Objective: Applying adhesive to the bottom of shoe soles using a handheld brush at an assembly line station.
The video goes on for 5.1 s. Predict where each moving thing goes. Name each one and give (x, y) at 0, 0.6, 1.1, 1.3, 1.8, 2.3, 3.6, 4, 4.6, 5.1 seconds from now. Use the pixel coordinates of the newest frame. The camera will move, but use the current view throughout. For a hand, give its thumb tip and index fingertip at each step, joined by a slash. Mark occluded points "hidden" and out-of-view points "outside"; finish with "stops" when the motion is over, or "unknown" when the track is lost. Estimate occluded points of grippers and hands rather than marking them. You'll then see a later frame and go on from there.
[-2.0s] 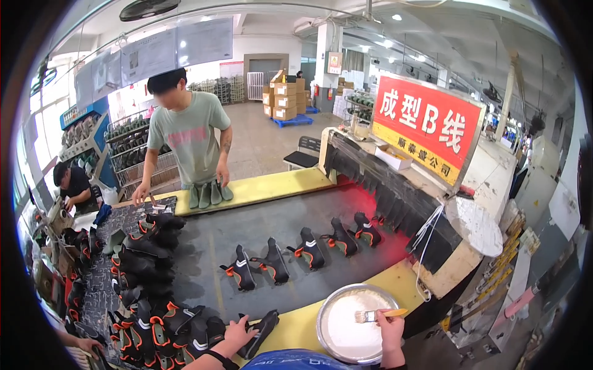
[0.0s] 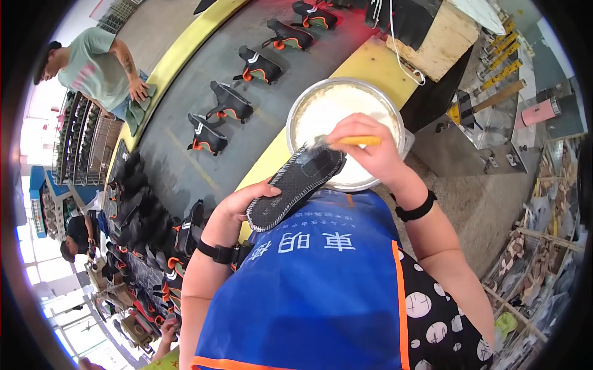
yellow-handled glue brush: (347, 141) (345, 132) (328, 158) (337, 138) (342, 111) (324, 124) (374, 102) (342, 91) (355, 117) (346, 129)
black shoe with orange trim: (296, 185) (285, 181) (280, 171) (277, 170) (286, 177) (279, 188) (187, 160) stops
black shoe with orange trim: (190, 228) (190, 228) (190, 228) (190, 228) (190, 228) (190, 228) hidden (203, 215) (208, 212) (203, 220)
left hand: (277, 191)/(294, 181) (272, 196)/(286, 173) (277, 190)/(279, 162) (280, 192)/(274, 159) (277, 193)/(288, 169) (272, 192)/(290, 177) (207, 173)/(191, 167) (201, 224)/(198, 213) (208, 231)/(202, 204) (136, 224)/(135, 221)
right hand: (337, 144)/(337, 137) (339, 127)/(348, 131) (317, 154)/(326, 159) (324, 138)/(334, 143) (328, 113)/(334, 110) (320, 134)/(320, 127) (364, 96)/(367, 96) (334, 90)/(337, 90) (347, 115)/(350, 113) (342, 126)/(346, 124)

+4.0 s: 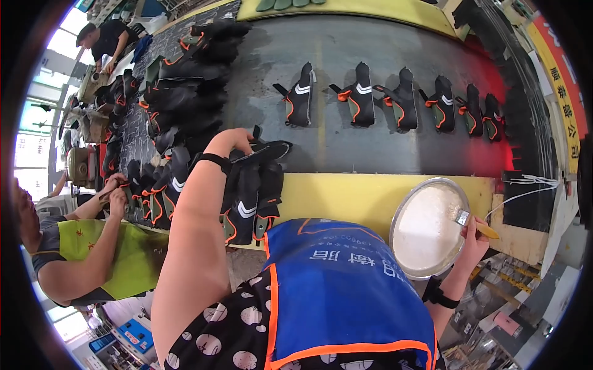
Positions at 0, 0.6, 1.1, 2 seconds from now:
yellow-handled glue brush: (474, 224) (466, 250) (459, 254) (443, 245)
black shoe with orange trim: hidden hidden (190, 84) (307, 155)
left hand: (250, 155)/(252, 138) (245, 164)/(263, 134) (183, 88)/(185, 83) (309, 159)/(310, 145)
right hand: (473, 218)/(472, 217) (466, 245)/(466, 243) (461, 252)/(461, 250) (444, 242)/(444, 240)

